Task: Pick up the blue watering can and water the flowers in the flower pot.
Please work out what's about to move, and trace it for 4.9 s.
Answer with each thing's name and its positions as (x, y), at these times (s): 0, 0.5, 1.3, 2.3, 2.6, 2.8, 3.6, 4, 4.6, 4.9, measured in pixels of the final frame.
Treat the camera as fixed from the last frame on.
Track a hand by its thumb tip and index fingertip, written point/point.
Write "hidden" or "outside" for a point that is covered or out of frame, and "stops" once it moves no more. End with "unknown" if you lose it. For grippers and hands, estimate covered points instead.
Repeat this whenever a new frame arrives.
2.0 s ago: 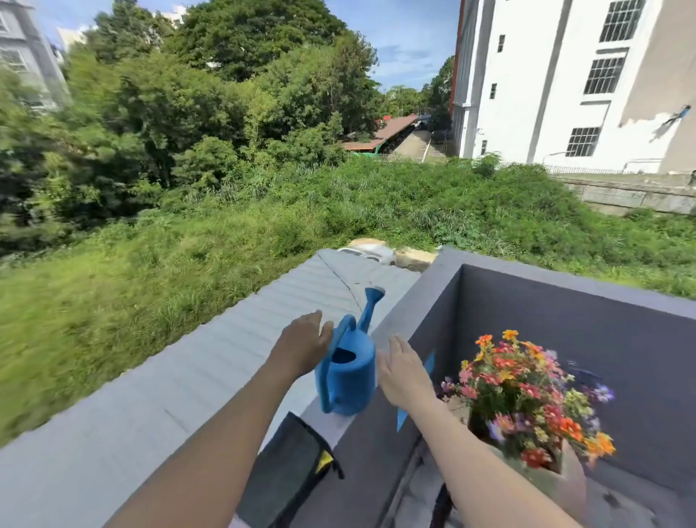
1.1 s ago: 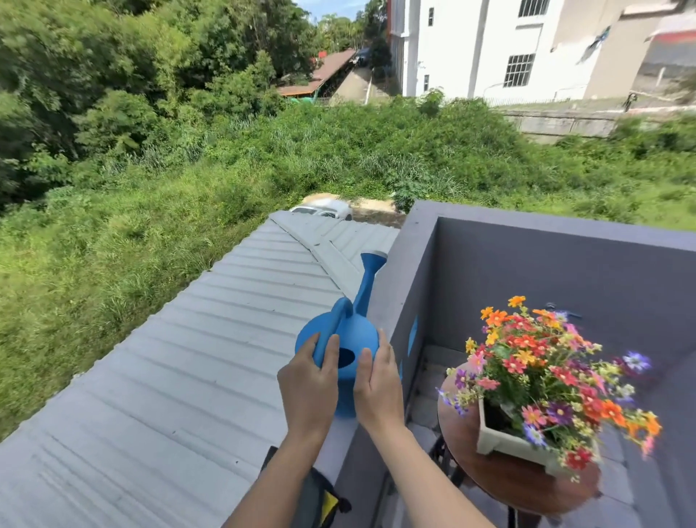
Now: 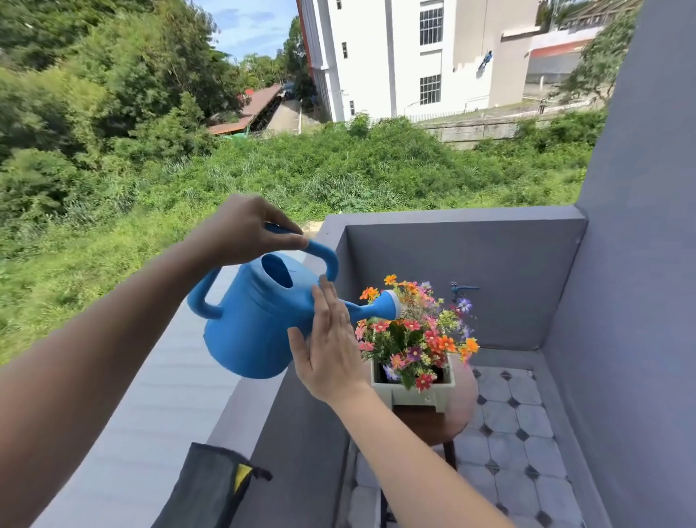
blue watering can: (266, 310) (236, 306) (257, 295) (254, 318) (254, 306) (245, 308) (258, 318) (266, 313) (268, 305) (273, 281)
left hand: (309, 241)/(303, 236) (305, 241)/(298, 237) (331, 235)/(324, 228) (339, 244)/(326, 240) (341, 225)/(326, 220) (335, 230)/(319, 226) (334, 236)/(318, 235) (348, 229)/(332, 229) (352, 227)/(336, 226) (347, 210)/(331, 207)
right hand: (293, 324)/(310, 284) (270, 326)/(290, 283) (284, 322)/(310, 272) (283, 313)/(313, 274) (287, 294)/(318, 262) (278, 301)/(310, 266) (295, 306)/(315, 277) (302, 300)/(321, 276) (305, 292)/(322, 271) (308, 269)/(325, 251)

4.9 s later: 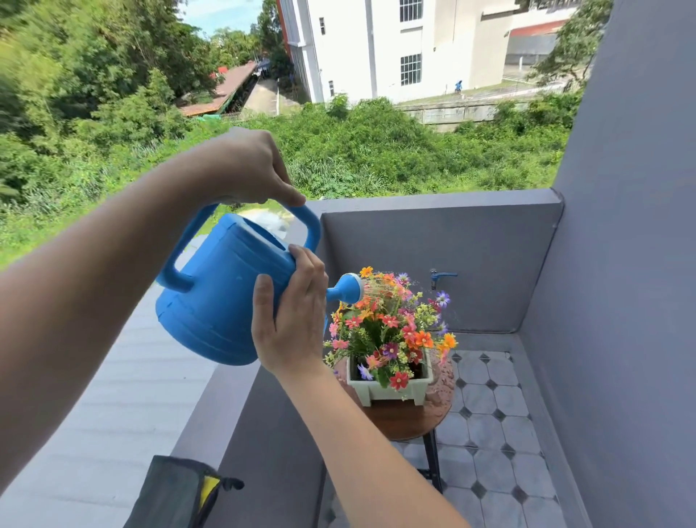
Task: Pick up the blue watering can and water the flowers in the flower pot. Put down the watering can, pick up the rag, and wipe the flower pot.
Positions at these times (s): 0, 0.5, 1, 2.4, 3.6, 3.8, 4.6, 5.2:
blue watering can: (226, 285) (238, 288) (211, 284) (225, 285) (239, 314) (256, 322) (236, 351) (212, 348)
left hand: (311, 201)/(294, 198) (322, 201)/(305, 201) (297, 203)/(279, 201) (319, 198)/(300, 200) (324, 225)/(306, 228) (314, 228)/(302, 231) (191, 304)/(200, 316) (185, 336)/(188, 340)
right hand: (267, 270)/(289, 246) (281, 266)/(300, 243) (250, 266)/(274, 246) (266, 266)/(295, 241) (280, 291)/(303, 264) (295, 294)/(311, 265) (236, 326)/(255, 292) (225, 343)/(238, 320)

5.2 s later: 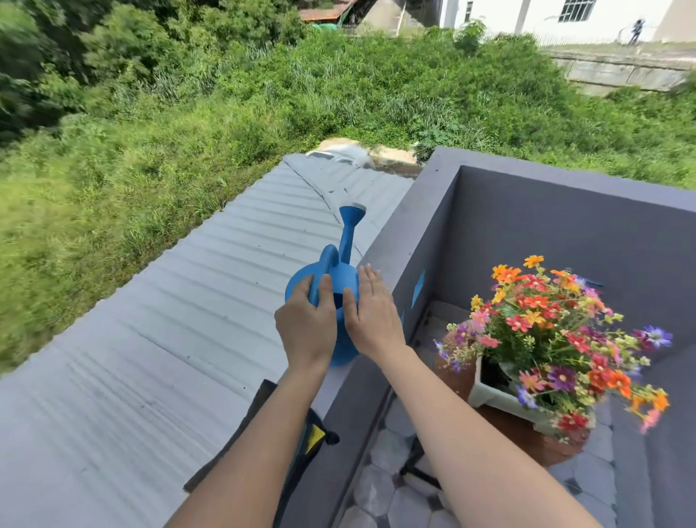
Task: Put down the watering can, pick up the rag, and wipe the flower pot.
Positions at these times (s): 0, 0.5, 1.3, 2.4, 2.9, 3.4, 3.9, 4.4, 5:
blue watering can: (328, 288) (338, 312) stops
dark grey and yellow rag: (299, 446) (299, 446) (273, 464) (465, 424) (502, 411) (508, 351) (502, 349) (524, 344) (558, 365)
white square flower pot with colorful flowers: (544, 351) (544, 351) (544, 351) (544, 351) (544, 351) (555, 345) (536, 335) (547, 332) (564, 327)
left hand: (320, 274)/(315, 276) (298, 312)/(322, 299) (273, 429)/(258, 413) (451, 389)/(450, 381) (478, 368)/(483, 372) (498, 352)/(478, 330) (494, 371)/(490, 348) (523, 370)/(527, 340) (540, 380)/(556, 350)
right hand: (348, 290)/(363, 267) (365, 327)/(385, 303) (293, 437)/(319, 416) (598, 435)/(588, 434) (551, 389)/(553, 385) (560, 375)/(575, 375) (570, 372)/(557, 370) (567, 370)/(550, 370) (589, 368)/(567, 366)

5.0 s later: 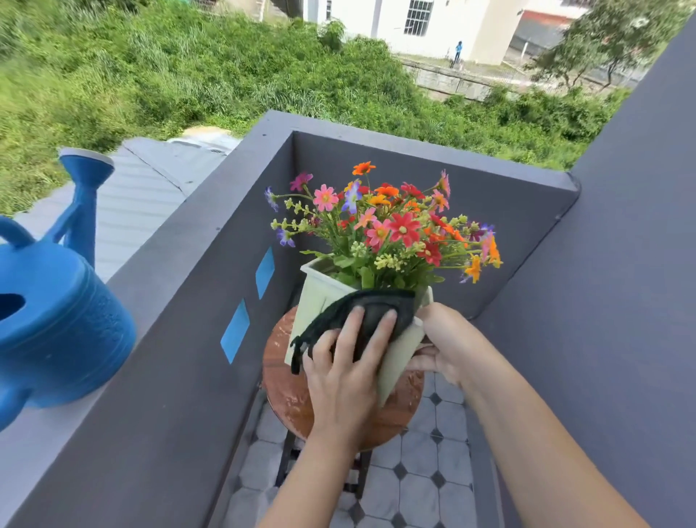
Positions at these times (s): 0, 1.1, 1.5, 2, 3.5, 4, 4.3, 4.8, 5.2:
dark grey and yellow rag: (359, 321) (345, 298) (320, 333) (328, 377) (317, 304) (313, 305) (358, 344) (382, 353) (318, 298)
white square flower pot with colorful flowers: (375, 278) (398, 264) (397, 290) (385, 316) (392, 307) (397, 306) (400, 301) (394, 297) (385, 313)
left hand: (361, 343)/(372, 306) (344, 324)/(365, 294) (321, 315)/(320, 295) (326, 325)/(314, 311) (328, 316)/(317, 292) (326, 332)/(312, 307) (369, 367)/(365, 338) (389, 388)/(399, 359) (317, 324)/(308, 296)
right hand: (411, 319)/(394, 322) (441, 318)/(421, 321) (449, 325)/(428, 323) (424, 333)/(425, 345) (431, 330)/(426, 330) (434, 331)/(423, 333) (434, 327)/(425, 328) (428, 327)/(413, 330) (428, 338)/(418, 336)

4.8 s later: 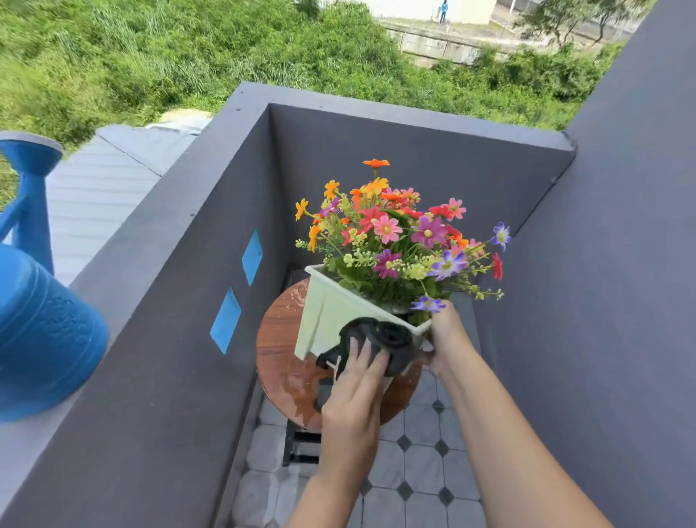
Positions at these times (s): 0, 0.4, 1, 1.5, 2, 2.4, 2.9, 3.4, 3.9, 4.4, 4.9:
dark grey and yellow rag: (370, 343) (300, 289) (302, 331) (305, 325) (315, 353) (322, 336) (292, 292) (308, 314) (361, 350) (381, 334) (320, 321)
white square flower pot with colorful flowers: (381, 283) (372, 301) (374, 301) (377, 300) (371, 295) (375, 298) (373, 298) (379, 297) (376, 292) (377, 285) (387, 299)
left hand: (379, 378)/(388, 348) (301, 317)/(290, 288) (310, 309)/(310, 307) (315, 308)/(316, 307) (309, 328)/(308, 310) (323, 309)/(319, 286) (300, 308)/(290, 285) (325, 338)/(311, 310) (364, 385)/(373, 349) (380, 363)/(385, 327) (304, 297)/(310, 293)
right hand: (418, 310)/(404, 314) (420, 321)/(410, 319) (419, 309)/(407, 315) (384, 314)/(429, 332) (393, 311)/(436, 326) (410, 310)/(423, 309) (416, 309)/(422, 315) (425, 311)/(426, 311) (430, 308)/(426, 313) (418, 307)/(415, 309) (441, 312)/(429, 323)

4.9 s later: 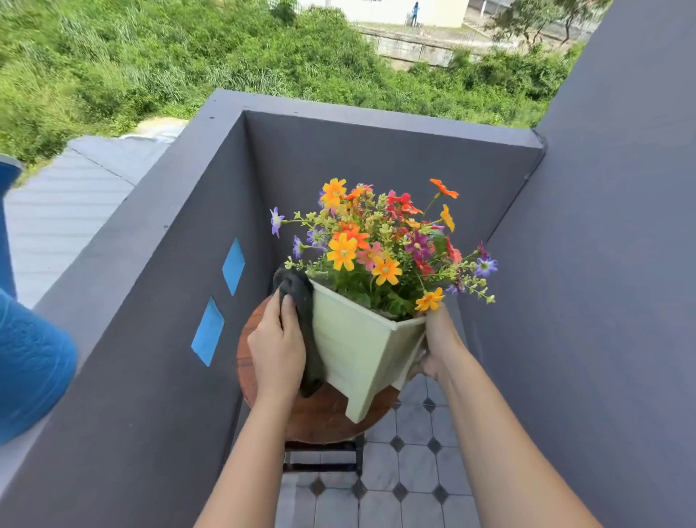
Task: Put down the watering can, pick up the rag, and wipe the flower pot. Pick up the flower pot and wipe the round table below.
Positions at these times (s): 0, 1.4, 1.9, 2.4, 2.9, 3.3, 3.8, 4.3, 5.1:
dark grey and yellow rag: (302, 321) (312, 373) (287, 382) (297, 382) (310, 379) (311, 350) (380, 354) (329, 331) (324, 379)
white square flower pot with colorful flowers: (370, 296) (354, 291) (328, 297) (324, 298) (340, 296) (353, 282) (399, 233) (415, 243) (426, 252)
left hand: (285, 298)/(292, 294) (301, 333)/(307, 325) (256, 321)/(263, 324) (277, 333)/(286, 340) (282, 324)/(279, 306) (272, 303)/(256, 297) (351, 313)/(358, 309) (347, 359)/(343, 338) (315, 430)/(329, 408)
right hand: (423, 306)/(413, 318) (390, 297)/(388, 317) (380, 305)/(381, 325) (348, 326)/(343, 350) (367, 305)/(382, 296) (381, 307)/(394, 304) (431, 264)/(430, 267) (457, 261)/(448, 267) (468, 263)/(485, 262)

